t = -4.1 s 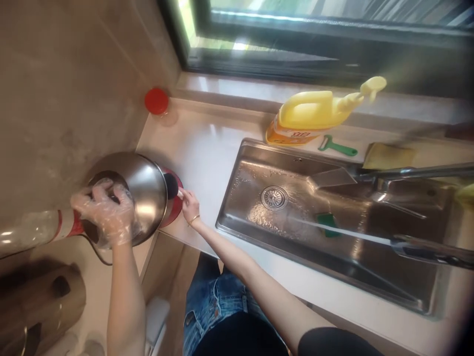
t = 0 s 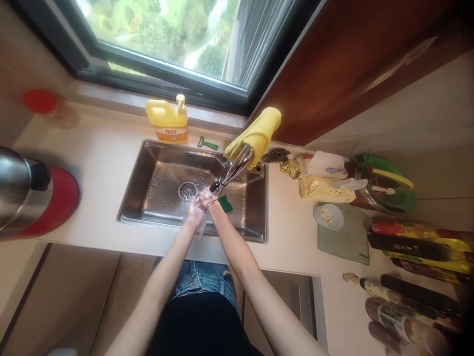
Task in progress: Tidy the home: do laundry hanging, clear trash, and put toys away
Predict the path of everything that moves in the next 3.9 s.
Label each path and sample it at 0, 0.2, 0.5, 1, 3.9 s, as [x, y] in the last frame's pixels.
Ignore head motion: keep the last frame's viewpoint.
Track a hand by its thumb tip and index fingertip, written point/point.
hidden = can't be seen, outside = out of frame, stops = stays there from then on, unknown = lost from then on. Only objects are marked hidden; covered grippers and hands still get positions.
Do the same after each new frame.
small crumpled white tissue: [205, 197] [203, 195] [209, 200] [273, 204] [287, 196]
left hand: [195, 196]/[199, 195] [194, 196]/[199, 192] [193, 198]/[198, 195] [190, 200]/[196, 197] [186, 184]/[187, 175]

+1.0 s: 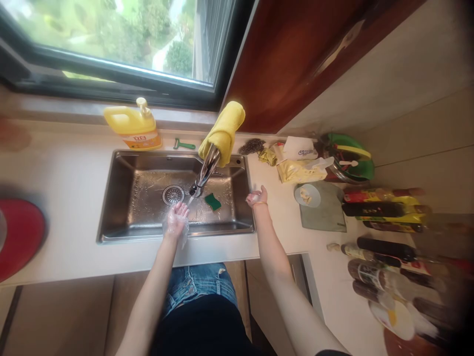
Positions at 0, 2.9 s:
small crumpled white tissue: [253, 197] [265, 187]
left hand: [175, 206]/[180, 203] [166, 192]/[166, 183]
right hand: [261, 186]/[259, 192] [164, 187]/[163, 179]

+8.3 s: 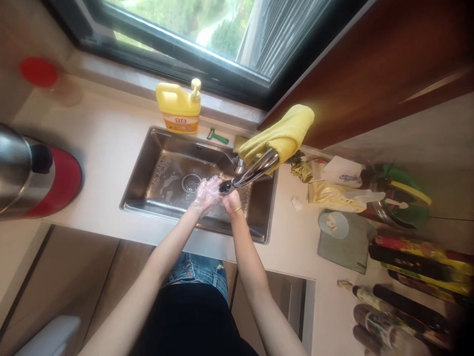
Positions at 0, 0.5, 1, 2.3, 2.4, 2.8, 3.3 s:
small crumpled white tissue: [297, 204] [297, 204] [297, 204] outside outside hidden hidden
left hand: [206, 179]/[215, 179] [212, 191]/[212, 191] [190, 194]/[185, 192] outside outside outside unknown
right hand: [223, 182]/[222, 186] [249, 165]/[250, 169] [247, 203]/[247, 202] outside outside [74, 319]/[71, 316] [236, 201]/[235, 191]

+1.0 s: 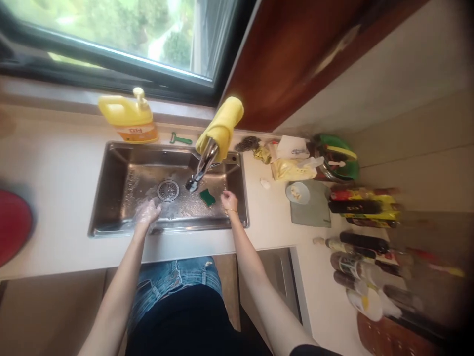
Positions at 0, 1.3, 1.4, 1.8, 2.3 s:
small crumpled white tissue: [265, 184] outside outside hidden hidden
left hand: [166, 201]/[161, 200] outside outside outside unknown
right hand: [223, 195]/[223, 195] outside outside outside [211, 196]/[208, 186]

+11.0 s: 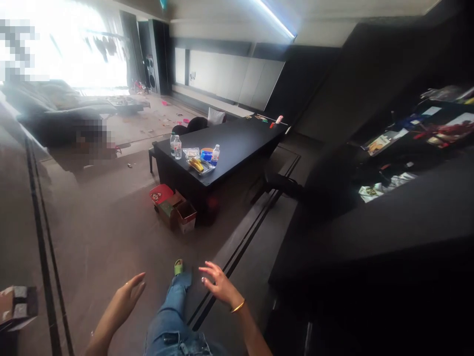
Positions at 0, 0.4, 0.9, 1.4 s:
left hand: [144, 282]/[147, 277] [193, 176]/[195, 176] [210, 158]/[206, 155] [212, 162]/[206, 157]
right hand: [202, 280]/[198, 270] [234, 192]/[231, 191] [214, 158]/[211, 158] [211, 161]/[208, 162]

